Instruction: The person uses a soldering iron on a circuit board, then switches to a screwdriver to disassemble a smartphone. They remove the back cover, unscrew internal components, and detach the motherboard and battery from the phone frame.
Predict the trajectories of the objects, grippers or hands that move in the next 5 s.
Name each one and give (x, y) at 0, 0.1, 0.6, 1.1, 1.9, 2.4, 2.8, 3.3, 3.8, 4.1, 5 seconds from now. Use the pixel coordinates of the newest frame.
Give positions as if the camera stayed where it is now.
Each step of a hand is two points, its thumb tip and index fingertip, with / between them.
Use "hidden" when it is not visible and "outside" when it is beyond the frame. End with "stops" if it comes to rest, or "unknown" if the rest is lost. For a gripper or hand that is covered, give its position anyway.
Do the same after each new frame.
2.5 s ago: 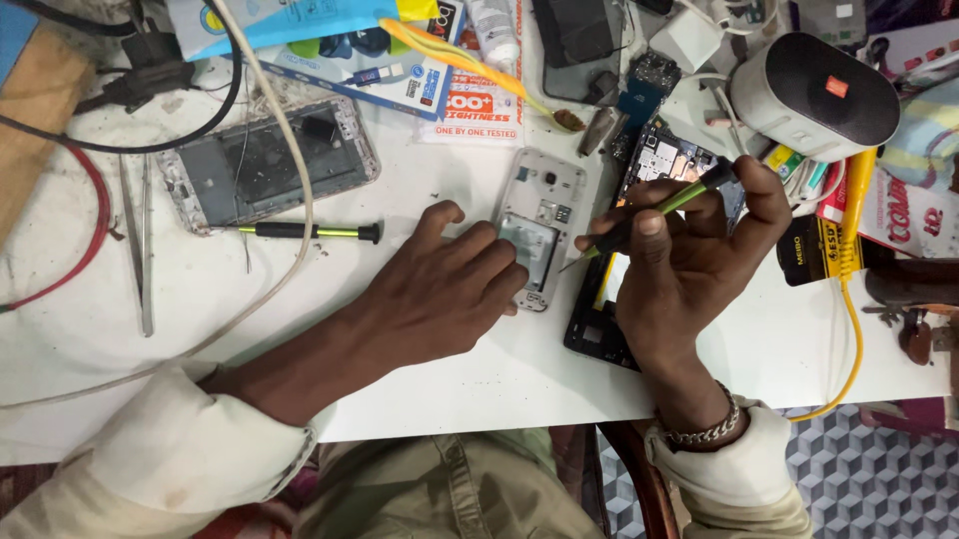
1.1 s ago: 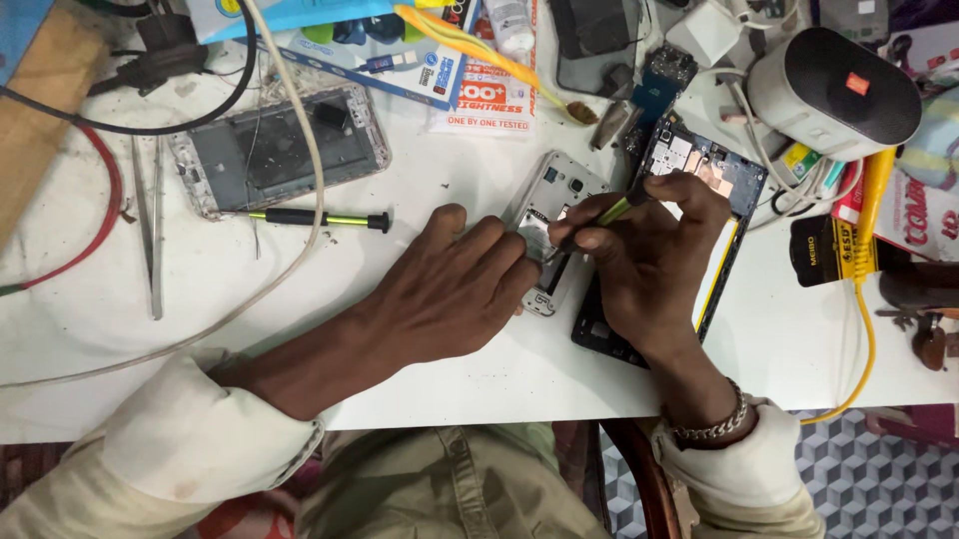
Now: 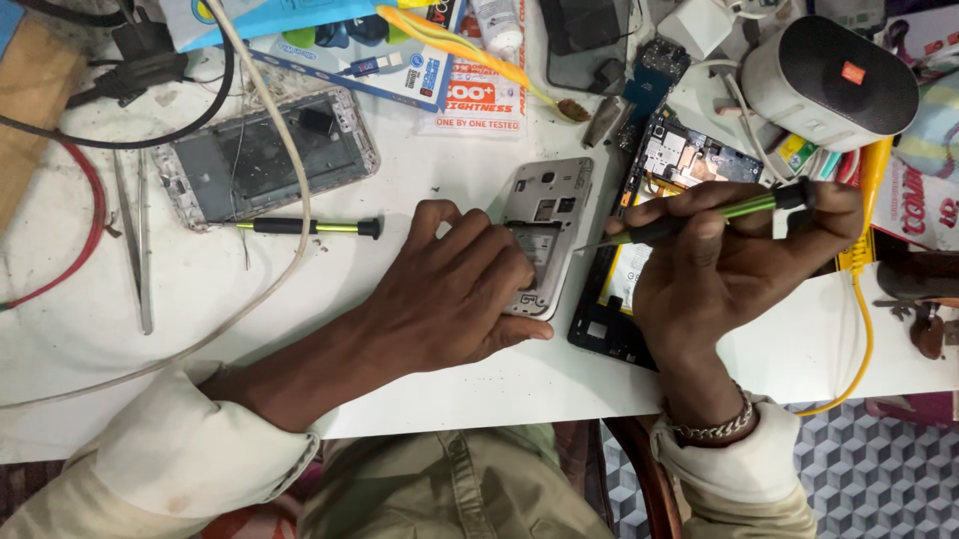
green and black screwdriver: (704, 217) (692, 221) (702, 238) (704, 232) (688, 227) (675, 207) (692, 238) (671, 195) (691, 191) (694, 194) (523, 300)
silver phone back housing: (541, 237) (542, 236) (541, 230) (540, 253) (518, 257) (537, 272) (542, 297) (553, 268) (526, 224) (519, 236) (479, 150)
black smartphone chassis: (539, 246) (541, 245) (548, 266) (542, 271) (519, 271) (543, 293) (550, 317) (542, 276) (520, 282) stops
left hand: (551, 338)/(512, 282) (550, 337)/(514, 280) (533, 305)/(507, 258) (504, 277)/(497, 269) (502, 322)/(488, 272) (544, 354)/(507, 293) (532, 360)/(507, 334) (530, 386)/(529, 312) (501, 265)/(485, 254) (461, 208)/(453, 177) (395, 171)/(401, 136)
right hand: (708, 215)/(793, 199) (692, 219)/(781, 203) (684, 244)/(784, 229) (695, 233)/(803, 220) (661, 217)/(766, 226) (661, 200)/(749, 181) (673, 232)/(770, 210) (643, 202)/(726, 160) (664, 185)/(751, 162) (676, 185)/(764, 170) (528, 348)/(513, 328)

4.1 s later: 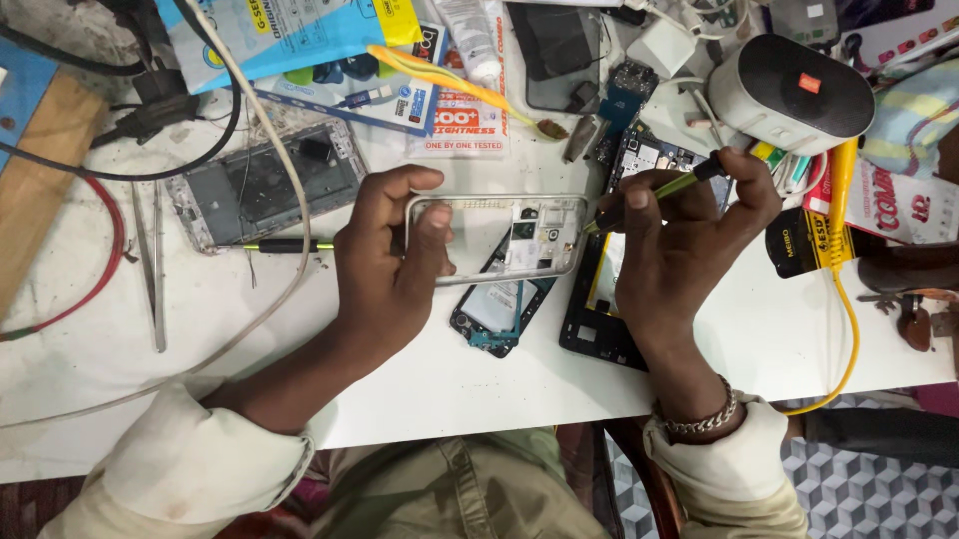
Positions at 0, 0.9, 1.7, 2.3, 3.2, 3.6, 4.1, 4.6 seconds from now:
green and black screwdriver: (653, 193) (507, 300) (501, 306) (498, 309) hidden hidden (637, 218) (638, 197)
silver phone back housing: (498, 238) (463, 161) (467, 167) (472, 173) (473, 175) (478, 178) (470, 162) (524, 194)
L-shaped blue circuit board: (493, 340) (479, 339) (470, 340) (465, 340) stops
left hand: (443, 214)/(435, 188) (382, 184)/(387, 154) (390, 189)/(397, 159) (390, 190)/(401, 163) (393, 191)/(402, 166) (399, 193)/(408, 167) (403, 193)/(399, 159) (455, 225)/(430, 133)
right hand: (638, 186)/(711, 167) (514, 345)/(498, 326) (523, 357)/(509, 338) (520, 355)/(506, 340) (538, 317)/(522, 299) (528, 326)/(521, 311) (615, 216)/(613, 197) (625, 193)/(628, 154)

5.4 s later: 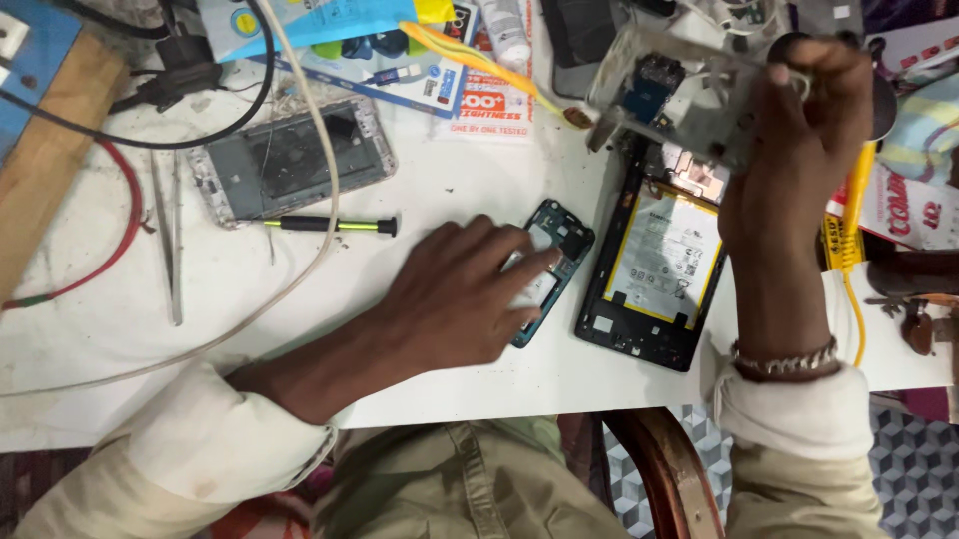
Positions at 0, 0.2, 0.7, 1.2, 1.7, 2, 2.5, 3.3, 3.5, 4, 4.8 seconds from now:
green and black screwdriver: (797, 84) (751, 68) (757, 68) (742, 95) (752, 84) (757, 90) (775, 116) (772, 115) (772, 115) (767, 115) (805, 110)
silver phone back housing: (677, 93) (644, 75) (619, 97) (609, 103) stops
black smartphone chassis: (542, 273) (548, 269) (522, 271) (520, 291) stops
blue phone motherboard: (562, 234) (565, 235) (529, 230) hidden hidden hidden hidden hidden hidden hidden (524, 258)
left hand: (529, 319)/(551, 253) (537, 369)/(563, 279) (532, 375)/(556, 274) (545, 341)/(550, 249) (532, 342)/(539, 240) (535, 334)/(537, 235) (535, 326)/(535, 234) (536, 320)/(534, 231) unknown
right hand: (774, 78)/(798, 72) (725, 49)/(733, 55) (712, 77)/(709, 93) (716, 89)/(731, 75) (744, 104)/(846, 45) (745, 94)/(842, 40) (802, 73)/(856, 48) (796, 76)/(844, 49) (797, 77)/(850, 46) (795, 78)/(842, 54) (802, 84)/(864, 56)

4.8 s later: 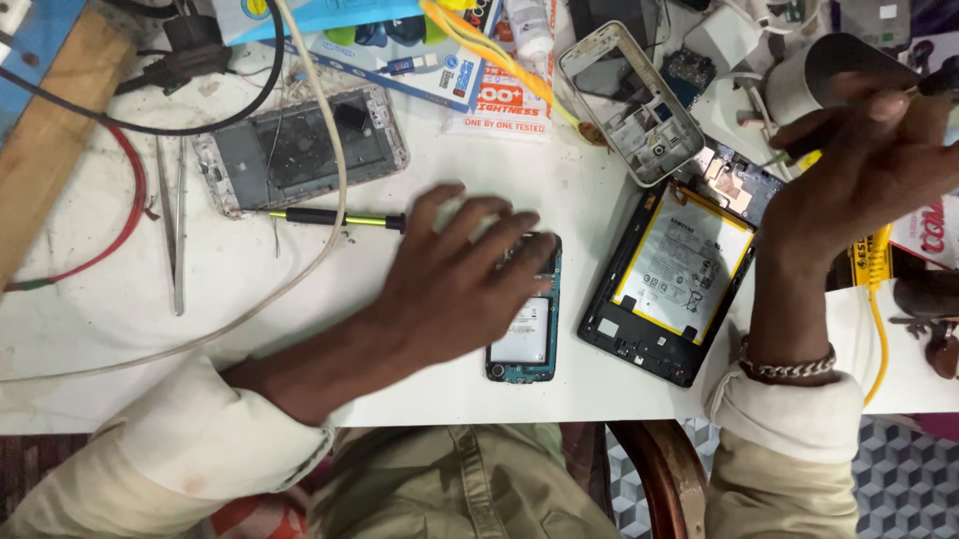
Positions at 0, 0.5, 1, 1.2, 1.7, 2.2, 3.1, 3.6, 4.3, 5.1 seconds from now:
green and black screwdriver: (854, 123) (777, 118) (752, 146) (742, 157) (716, 186) stops
black smartphone chassis: (524, 307) (524, 307) (524, 307) (524, 307) (529, 309) (521, 323) (522, 318) (521, 318) (511, 308) (506, 297)
blue phone motherboard: (536, 262) (536, 262) (536, 262) (536, 262) (547, 270) (540, 280) (538, 278) (565, 217) (561, 192) (561, 192)
L-shaped blue circuit board: (526, 371) (526, 371) (526, 371) (526, 371) (524, 374) (513, 389) (512, 383) (512, 386) (503, 374) (500, 362)
left hand: (531, 278)/(545, 234) (480, 232)/(501, 206) (491, 222)/(515, 199) (519, 284)/(531, 242) (512, 296)/(534, 254) (510, 303)/(534, 244) (507, 316)/(541, 244) (520, 264)/(541, 200) (509, 283)/(512, 231) (498, 259)/(504, 213)
right hand: (852, 93)/(925, 66) (781, 113)/(812, 83) (744, 119)/(752, 91) (736, 118)/(747, 103) (593, 243)/(591, 223) (588, 288)/(561, 274) (604, 288)/(569, 276) (628, 236)/(599, 220) (604, 212)/(587, 197) (579, 319)/(542, 300)

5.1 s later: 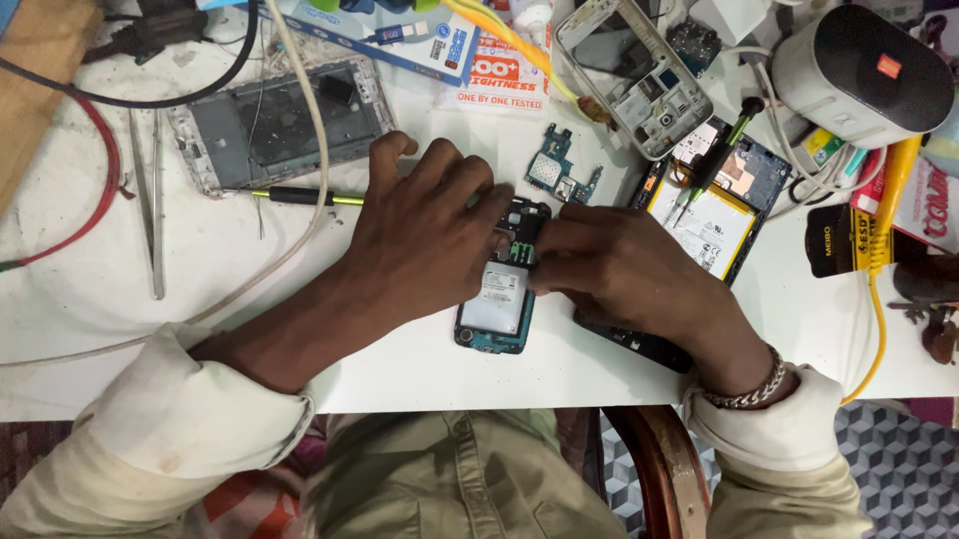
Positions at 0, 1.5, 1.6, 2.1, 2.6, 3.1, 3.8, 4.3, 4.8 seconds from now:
black smartphone chassis: (502, 277) (501, 266) (501, 268) (502, 265) (497, 269) (489, 257) (482, 247) (494, 249) (485, 186)
L-shaped blue circuit board: (496, 343) (494, 335) (494, 337) (483, 336) (526, 320) (556, 299) stops
yellow toothbrush: (515, 43) (515, 43) (515, 43) (515, 43) (515, 43) (515, 43) (565, 117) (650, 143) (646, 185)
left hand: (494, 239)/(500, 191) (494, 232)/(485, 192) (493, 232)/(484, 191) (493, 233)/(482, 194) (486, 237)/(477, 195) (494, 226)/(468, 171) (498, 229)/(478, 155) (498, 231)/(462, 170) (496, 166)/(470, 114)
right hand: (577, 300)/(539, 280) (496, 357)/(499, 317) (499, 356)/(501, 322) (502, 342)/(516, 329) (531, 319)/(547, 303) (569, 229)/(582, 225) (622, 88)/(609, 78) (670, 130)/(665, 114) (608, 179)/(593, 142)

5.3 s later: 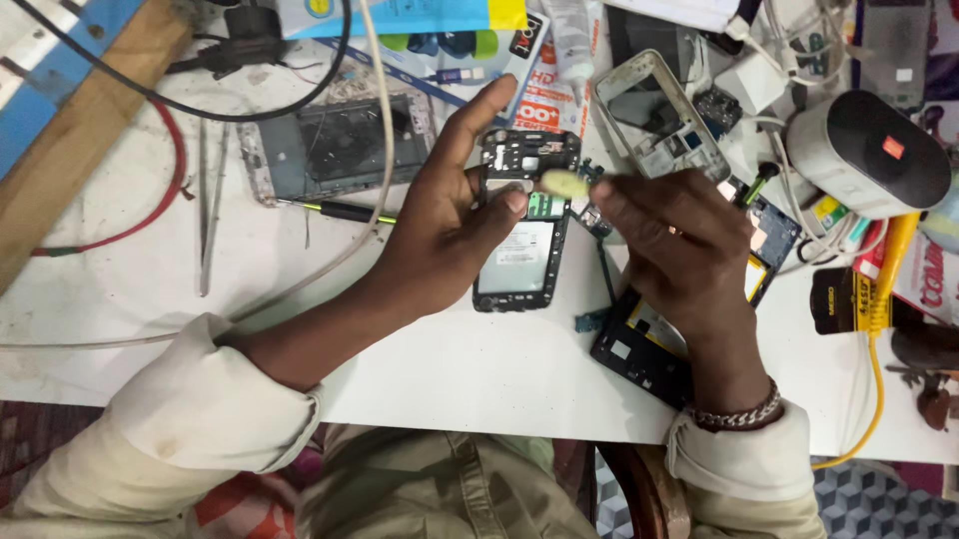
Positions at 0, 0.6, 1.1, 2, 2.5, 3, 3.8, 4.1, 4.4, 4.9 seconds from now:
black smartphone chassis: (526, 220) (511, 242) (516, 236) (517, 235) (523, 239) (521, 252) (537, 227) (545, 254) (547, 264) (549, 267)
yellow toothbrush: (644, 217) (655, 213) (671, 214) (670, 240) (690, 212) (675, 239) (692, 192) (706, 213) (695, 217) (673, 239)
left hand: (525, 198)/(507, 87) (510, 189)/(501, 101) (517, 190)/(521, 104) (527, 182)/(534, 94) (526, 200)/(535, 121) (526, 206)/(545, 131) (548, 237)/(569, 179) (541, 230)/(591, 199) (512, 200)/(596, 233) (527, 215)/(594, 253)
right hand: (621, 219)/(597, 186) (618, 212)/(603, 195) (631, 220)/(620, 203) (626, 234)/(611, 211) (627, 240)/(641, 251) (616, 239)/(625, 245) (670, 224)/(637, 164) (691, 208)/(673, 186) (648, 211)/(660, 208) (623, 242)/(639, 228)

